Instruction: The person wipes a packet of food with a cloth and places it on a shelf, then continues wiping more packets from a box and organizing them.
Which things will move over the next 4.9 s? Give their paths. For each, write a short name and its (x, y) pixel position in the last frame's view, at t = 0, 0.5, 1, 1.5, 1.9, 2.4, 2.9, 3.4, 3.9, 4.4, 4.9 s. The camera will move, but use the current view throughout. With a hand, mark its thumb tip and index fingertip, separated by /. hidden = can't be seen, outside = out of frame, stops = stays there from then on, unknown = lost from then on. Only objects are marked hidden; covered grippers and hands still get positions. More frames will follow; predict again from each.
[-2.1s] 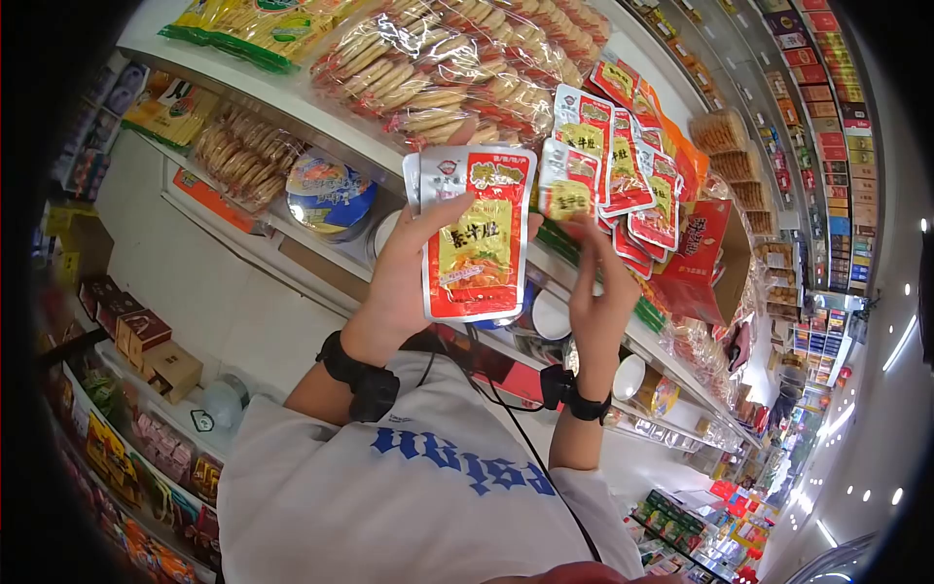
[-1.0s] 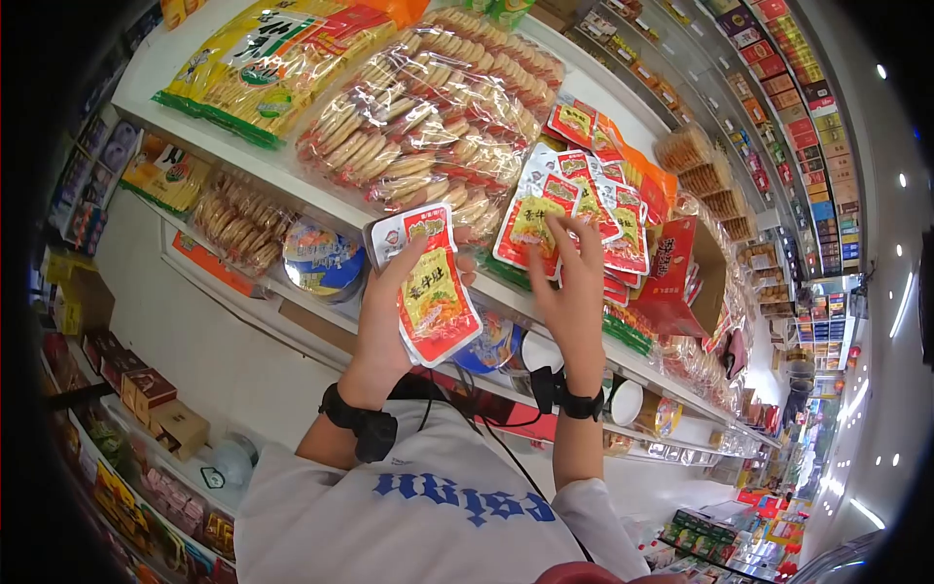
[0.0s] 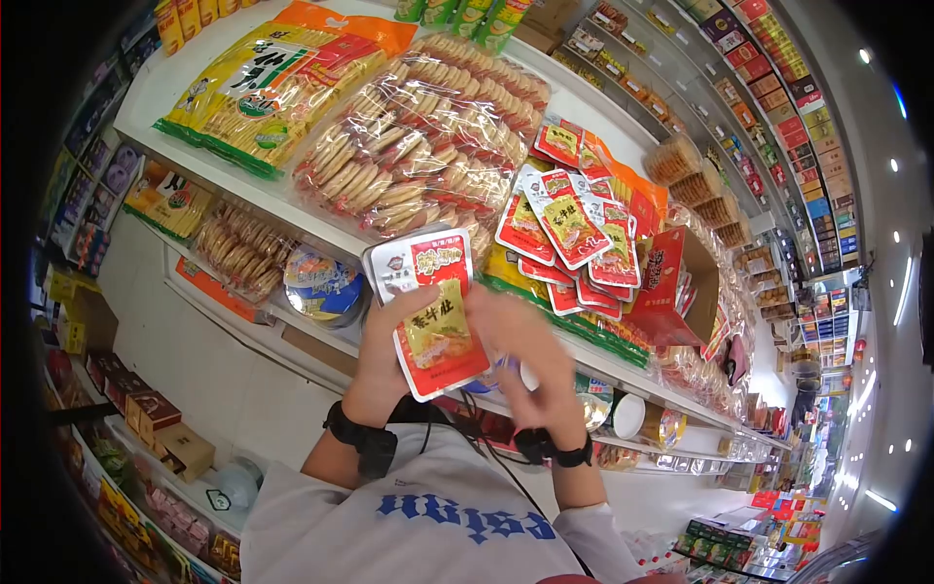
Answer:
stack of red snack packets: (430, 314) (429, 320) (503, 320) (571, 348) (592, 374) (619, 380) (629, 397) (640, 413) (658, 422) (704, 403) (755, 378)
left hand: (433, 291)/(457, 259) (421, 289)/(444, 275) (484, 326)/(500, 288) (555, 355)/(564, 324) (603, 383)/(584, 317) (645, 366)/(638, 318) (656, 369)/(656, 340) (675, 379)/(676, 367) (696, 384)/(696, 363) (759, 362)/(750, 357) (691, 327)/(690, 320)
right hand: (498, 363)/(476, 317) (563, 267)/(565, 239) (503, 405)/(536, 352) (559, 370)/(646, 324) (579, 407)/(598, 392) (595, 410)/(613, 375) (608, 412)/(615, 371) (608, 424)/(622, 386) (640, 425)/(658, 394) (711, 405)/(708, 391) (766, 379)/(758, 371)

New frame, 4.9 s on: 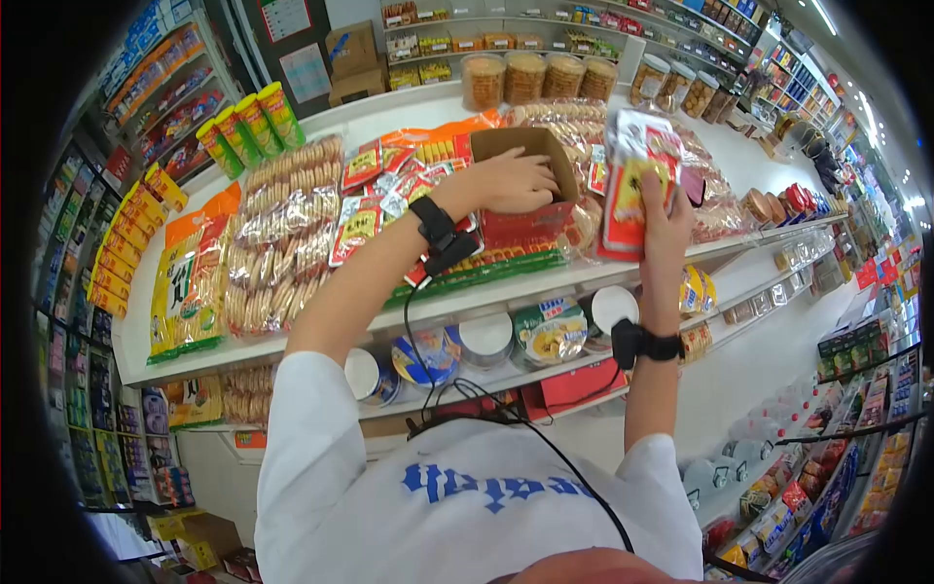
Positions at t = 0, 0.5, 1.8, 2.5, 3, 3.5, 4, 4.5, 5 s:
stack of red snack packets: (639, 184) (533, 125) hidden hidden hidden hidden hidden hidden hidden
small stack of red snack packets: hidden hidden hidden hidden hidden (413, 216) (398, 227) (314, 332) (307, 353)
left hand: (545, 199)/(554, 192) (519, 178)/(499, 185) (502, 165)/(519, 128) (485, 174)/(486, 170) (487, 149)/(471, 142) (304, 285)/(316, 267) (329, 348)/(346, 338) (304, 329)/(317, 307) (269, 348)/(299, 314)
right hand: (646, 174)/(643, 175) (522, 122)/(557, 118) (534, 174)/(538, 168) (507, 164)/(520, 175) (525, 165)/(530, 150) (524, 153)/(521, 140) (422, 262)/(406, 245) (354, 294)/(330, 263) (348, 235)/(336, 222)

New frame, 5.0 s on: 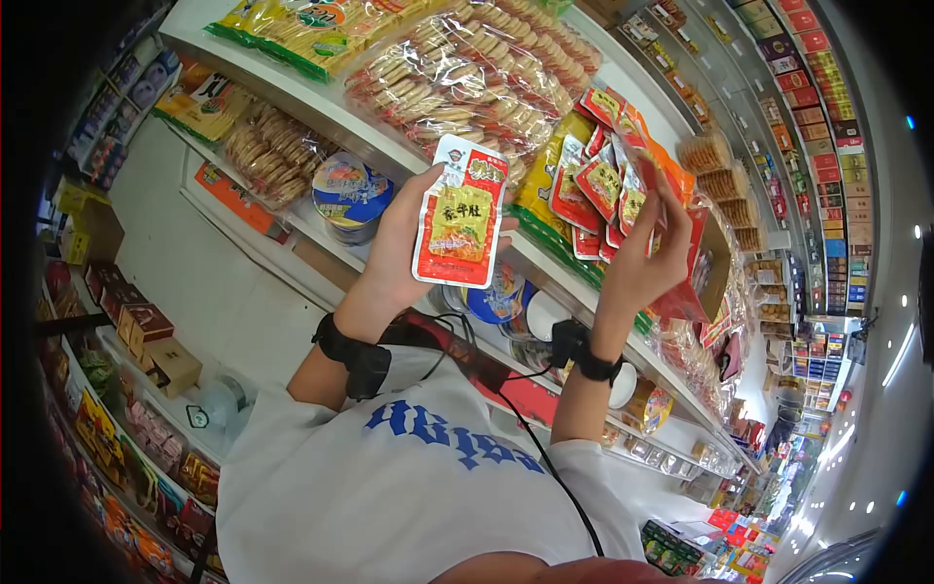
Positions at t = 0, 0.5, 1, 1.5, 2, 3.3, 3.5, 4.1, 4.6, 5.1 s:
small stack of red snack packets: (460, 213) (487, 226) (544, 220) (659, 313) (765, 328) hidden hidden hidden hidden hidden
left hand: (434, 167)/(489, 171) (503, 215)/(516, 204) (524, 191)/(555, 200) (679, 330)/(676, 303) (712, 296)/(715, 296) (726, 272)/(718, 271) (725, 256)/(728, 252) (659, 240)/(660, 217) (567, 203)/(572, 190) (558, 226)/(563, 218)
right hand: (641, 197)/(649, 180) (631, 228)/(655, 203) (549, 291)/(553, 262) (650, 329)/(666, 303) (770, 335)/(786, 336) (708, 275)/(709, 272) (719, 283)/(723, 278) (706, 279)/(706, 273) (711, 282)/(698, 301) (624, 267)/(632, 247)

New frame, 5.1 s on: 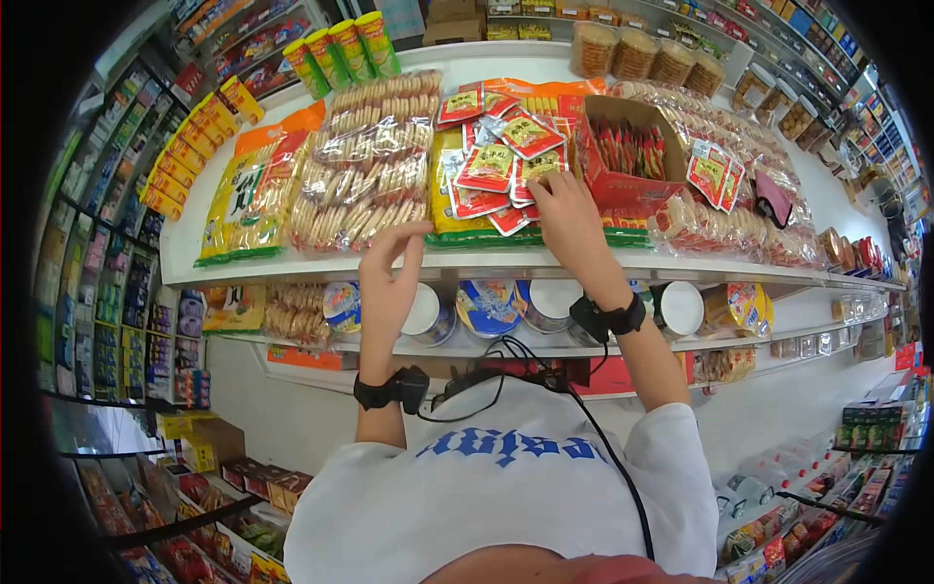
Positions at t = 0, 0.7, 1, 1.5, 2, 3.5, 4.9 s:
red snack packet: (539, 174) (560, 267) (545, 264) (529, 249) (540, 270) (651, 145) hidden
left hand: (418, 237)/(426, 227) (557, 218)/(555, 202) (546, 255)/(551, 229) (526, 251)/(519, 220) (492, 227)/(500, 213) (646, 205)/(639, 172) (481, 200)/(469, 181)
right hand: (547, 209)/(535, 190) (562, 252)/(565, 222) (559, 287)/(571, 248) (540, 280)/(538, 247) (564, 282)/(562, 234) (658, 141)/(658, 136) (638, 163)/(651, 175)

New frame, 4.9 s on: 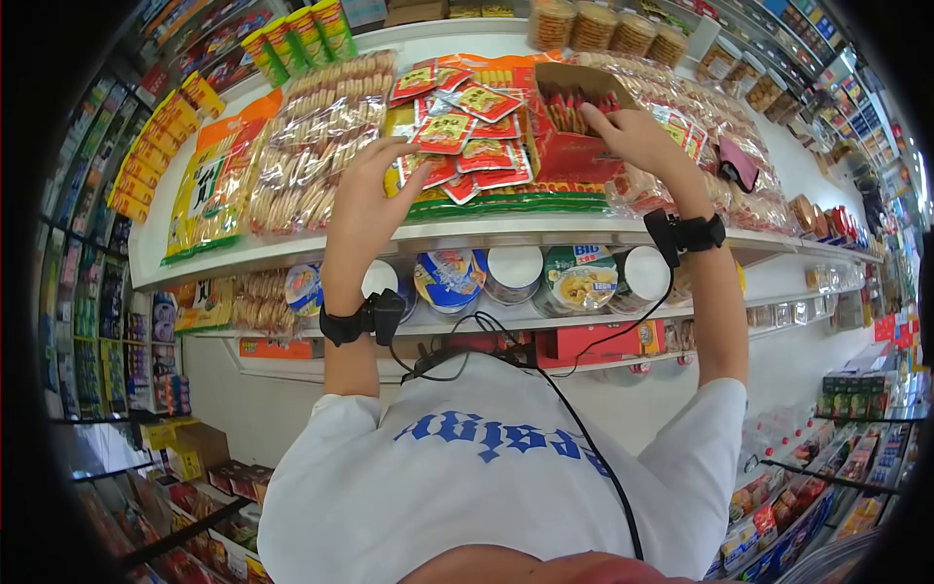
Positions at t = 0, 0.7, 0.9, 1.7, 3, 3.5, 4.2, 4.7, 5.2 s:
red snack packet: (489, 155) (466, 189) (480, 213) (591, 96) (544, 97) hidden hidden hidden hidden
left hand: (424, 165)/(413, 148) (426, 190)/(463, 210) (470, 207)/(482, 207) (577, 149)/(568, 115) (566, 156)/(549, 136) (564, 155)/(541, 130) (565, 158)/(547, 132) (565, 156)/(543, 133) (533, 153)/(510, 102)
right hand: (589, 123)/(605, 137) (491, 215)/(479, 194) (502, 266)/(494, 213) (605, 90)/(610, 86) (546, 82)/(552, 73) (543, 107)/(553, 98) (552, 101)/(559, 102) (548, 107)/(559, 109) (559, 76)/(562, 77)

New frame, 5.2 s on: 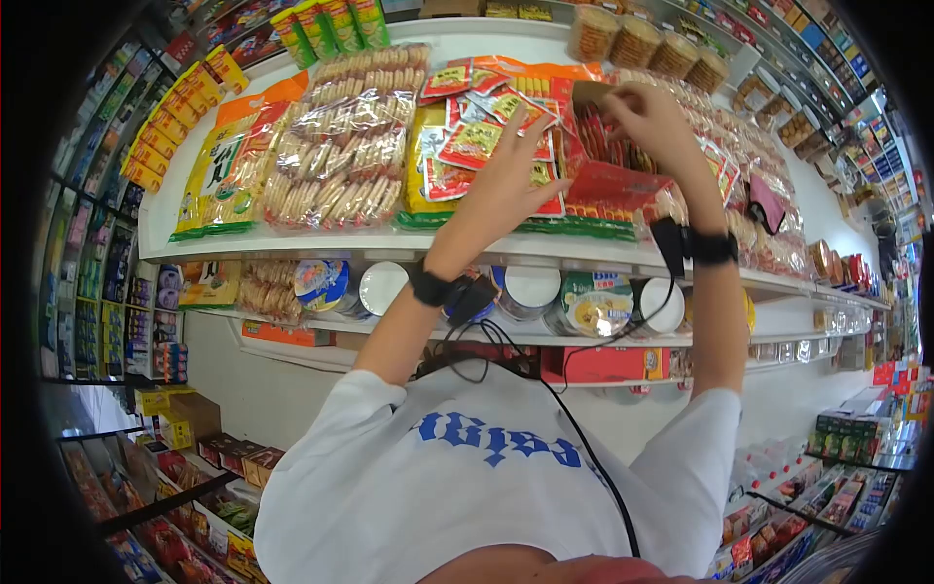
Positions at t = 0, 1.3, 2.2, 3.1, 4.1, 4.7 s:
red snack packet: hidden (674, 115) (619, 132) hidden hidden hidden
red snack packet: hidden hidden hidden (532, 188) (537, 183) (595, 222)
left hand: (569, 180)/(550, 122) (625, 182)/(622, 143) (614, 183)/(603, 149) (513, 222)/(506, 185) (465, 212)/(463, 192) (563, 219)/(562, 193)
right hand: (604, 98)/(606, 99) (677, 111)/(689, 118) (615, 128)/(628, 122) (620, 145)/(629, 142) (559, 233)/(550, 203) (610, 237)/(613, 216)

